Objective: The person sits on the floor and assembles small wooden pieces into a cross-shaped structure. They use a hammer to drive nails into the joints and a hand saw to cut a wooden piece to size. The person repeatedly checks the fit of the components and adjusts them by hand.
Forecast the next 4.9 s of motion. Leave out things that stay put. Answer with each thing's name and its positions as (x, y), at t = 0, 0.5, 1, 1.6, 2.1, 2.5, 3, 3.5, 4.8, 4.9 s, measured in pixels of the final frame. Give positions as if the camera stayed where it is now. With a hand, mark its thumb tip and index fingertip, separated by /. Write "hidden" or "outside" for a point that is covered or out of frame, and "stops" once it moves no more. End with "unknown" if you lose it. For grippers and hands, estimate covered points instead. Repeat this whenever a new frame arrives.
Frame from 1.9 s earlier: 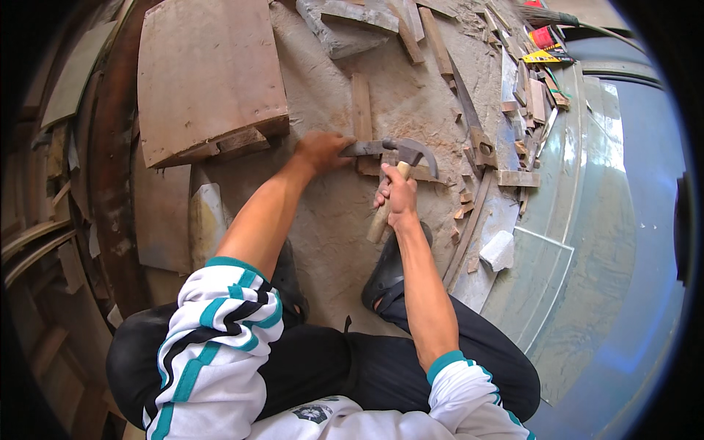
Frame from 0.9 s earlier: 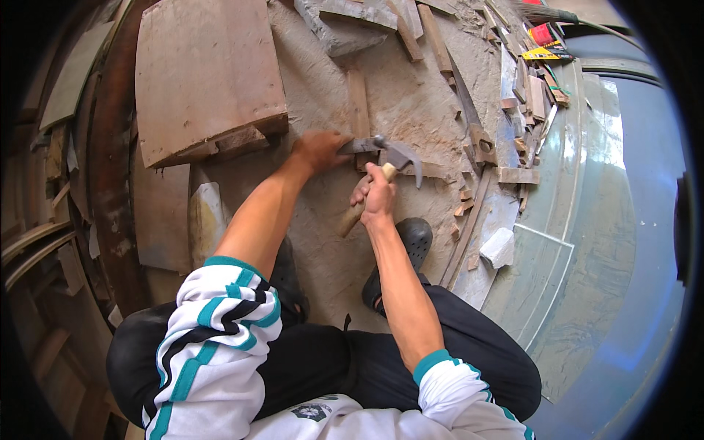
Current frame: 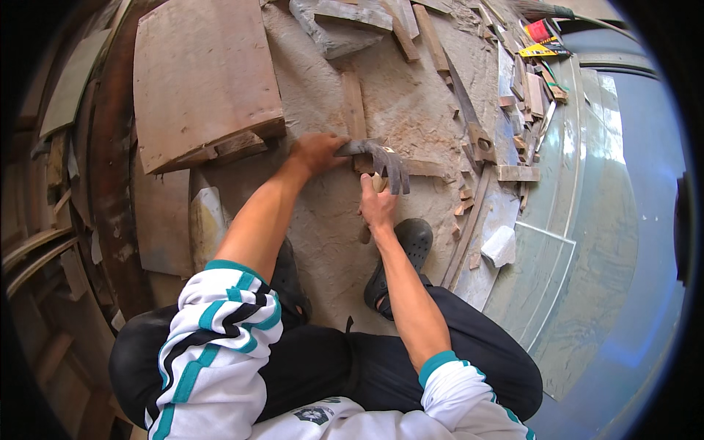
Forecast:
claw hammer with wooden handle: (380, 179) (375, 171) (392, 167) (379, 174) (395, 169) (392, 165) (399, 160) (390, 174) (398, 167) (383, 171)
right hand: (367, 172)/(369, 179) (364, 172)/(370, 181) (376, 160)/(381, 154) (368, 174)/(376, 168) (398, 170)/(404, 168) (397, 168)/(401, 164) (388, 166)/(394, 158) (383, 177)/(394, 176) (378, 158)/(384, 172) (366, 167)/(375, 179)

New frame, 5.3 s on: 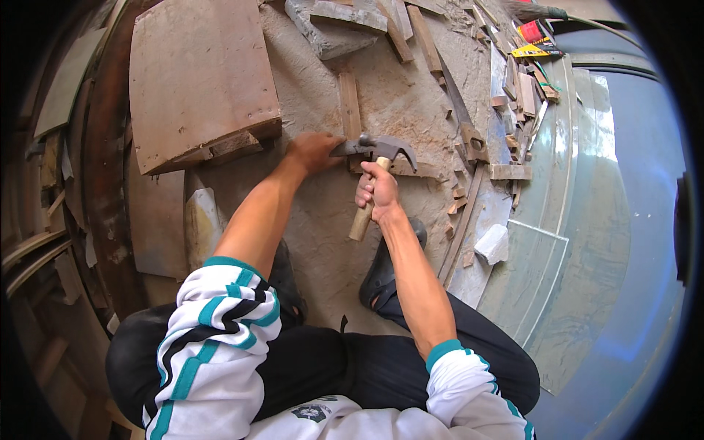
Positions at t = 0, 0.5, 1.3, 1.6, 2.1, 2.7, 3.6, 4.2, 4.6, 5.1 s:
claw hammer with wooden handle: (380, 172) (371, 173) (382, 161) (376, 167) (388, 167) (392, 162) (395, 164) (388, 163) (374, 161) (441, 138)
left hand: (342, 159)/(342, 140) (341, 159)/(341, 138) (341, 160)/(341, 141) (343, 163)/(344, 143) (343, 161)/(344, 141) (342, 161)/(345, 142) (341, 159)/(343, 140) (344, 158)/(346, 139) (344, 158)/(344, 141) (359, 146)/(336, 140)
right hand: (365, 163)/(371, 176) (360, 165)/(367, 179) (369, 155)/(372, 151) (366, 166)/(371, 164) (383, 169)/(394, 169) (398, 163)/(403, 159) (395, 161)/(401, 158) (376, 160)/(377, 159) (366, 171)/(372, 176) (452, 152)/(453, 145)

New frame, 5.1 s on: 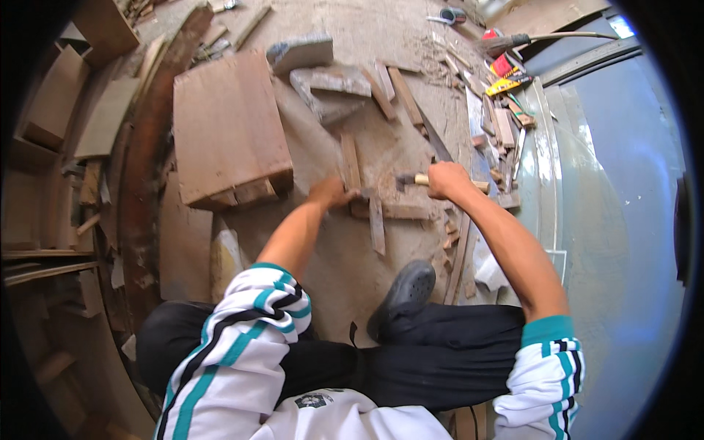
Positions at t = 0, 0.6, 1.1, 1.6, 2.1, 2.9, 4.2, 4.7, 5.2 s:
claw hammer with wooden handle: (427, 180) (401, 161) (396, 163) (399, 172) (405, 156) stops
cross-shaped wooden assembly: (366, 198) (356, 204) (348, 203) (354, 191) (352, 190) (353, 187) (353, 197) (353, 194) (345, 186)
left hand: (358, 195)/(338, 192) (349, 198)/(326, 202) (349, 204)/(310, 202) (350, 197)/(316, 197) (333, 179)/(319, 201) (334, 165)/(329, 171) (346, 188)/(337, 183) (348, 196)/(342, 186) (332, 203)/(314, 185)
right hand: (434, 190)/(436, 184) (413, 171)/(409, 162) (404, 162)/(400, 153) (380, 165)/(391, 156) (393, 202)/(392, 186) (399, 191)/(396, 181) (373, 212)/(375, 196) (367, 214)/(366, 194) (367, 197)/(370, 187)

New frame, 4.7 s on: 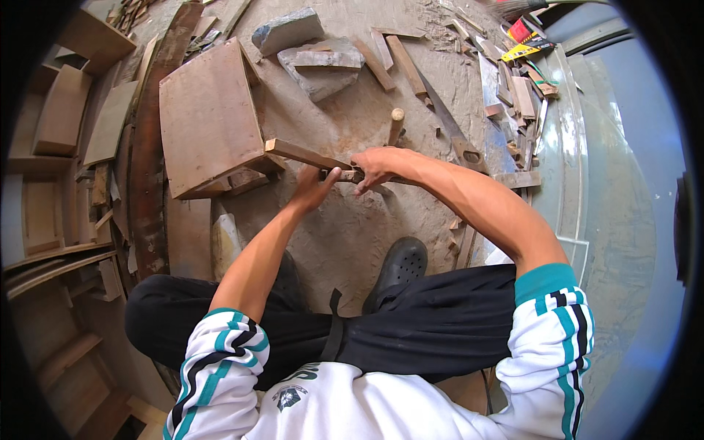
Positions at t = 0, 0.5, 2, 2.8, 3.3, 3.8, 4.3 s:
cross-shaped wooden assembly: (345, 173) (339, 164) (355, 168) (351, 175) stops
left hand: (340, 175)/(337, 165) (325, 183)/(308, 165) (357, 169)/(349, 156) (352, 173)/(344, 157) (352, 170)/(347, 161) (354, 163)/(341, 174) (338, 141)/(333, 146)
right hand: (359, 194)/(361, 173) (361, 175)/(365, 164) (362, 191)/(373, 182) (358, 194)/(366, 181) (373, 204)/(384, 190) (377, 204)/(380, 189) (380, 200)/(383, 186)

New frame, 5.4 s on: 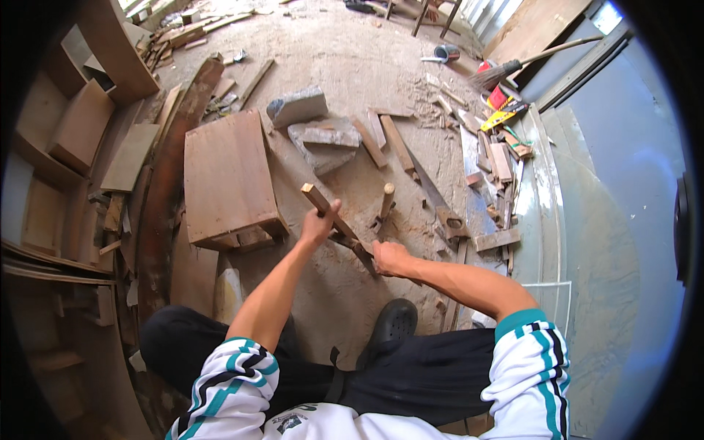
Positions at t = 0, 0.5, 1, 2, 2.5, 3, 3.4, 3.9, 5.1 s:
claw hammer with wooden handle: (385, 206) (385, 206) (376, 215) (391, 198) (394, 198) (390, 210) (395, 211) (405, 191) (412, 201)
cross-shaped wooden assembly: (353, 242) (353, 247) (338, 260) (357, 215) (343, 228) (345, 240) (353, 235) (350, 239) (353, 217)
left hand: (339, 204)/(335, 217) (340, 226)/(323, 222) (328, 237)/(308, 237) (366, 199)/(343, 188) (348, 212)/(327, 204) (353, 220)/(334, 209) (361, 212)/(348, 198) (361, 260)/(353, 214) (344, 237)/(367, 204)
right hand: (374, 262)/(380, 251) (376, 263)/(384, 248) (356, 206)/(358, 202) (397, 198)/(398, 195) (398, 201)/(404, 193) (398, 222)/(402, 216) (407, 218)/(407, 214) (414, 195)/(415, 191) (421, 198)/(420, 198)

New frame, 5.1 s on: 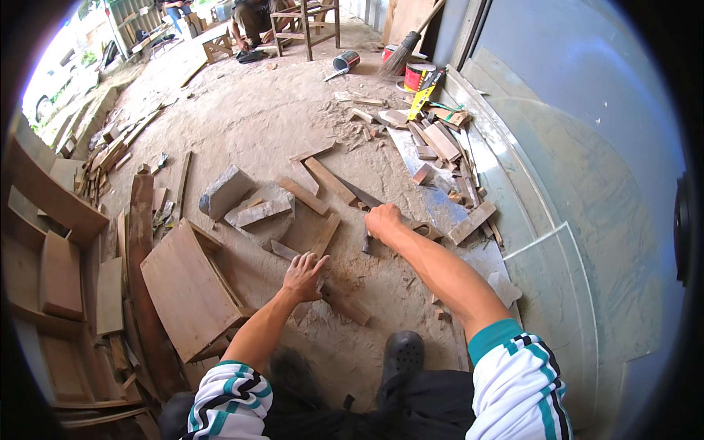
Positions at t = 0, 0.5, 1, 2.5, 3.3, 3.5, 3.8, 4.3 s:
claw hammer with wooden handle: (370, 231) (372, 242) (356, 230) (362, 240) (382, 246) (381, 246) (381, 242) (383, 248)
flat wooden slat: (331, 180) (331, 180) (331, 180) (330, 182) (323, 236) (322, 237) (312, 233) (332, 224)
left hand: (320, 295)/(326, 256) (324, 285)/(316, 275) (329, 275)/(314, 277) (341, 186)/(327, 191) (330, 230)/(336, 241) (326, 230)/(333, 246) (320, 229)/(320, 245) (337, 224)/(334, 230)
right hand: (375, 224)/(376, 224) (380, 239)/(377, 238) (364, 244)/(363, 243) (369, 232)/(369, 233) (394, 268)/(398, 254) (397, 265)/(397, 256) (390, 258)/(391, 254) (395, 268)/(395, 253)

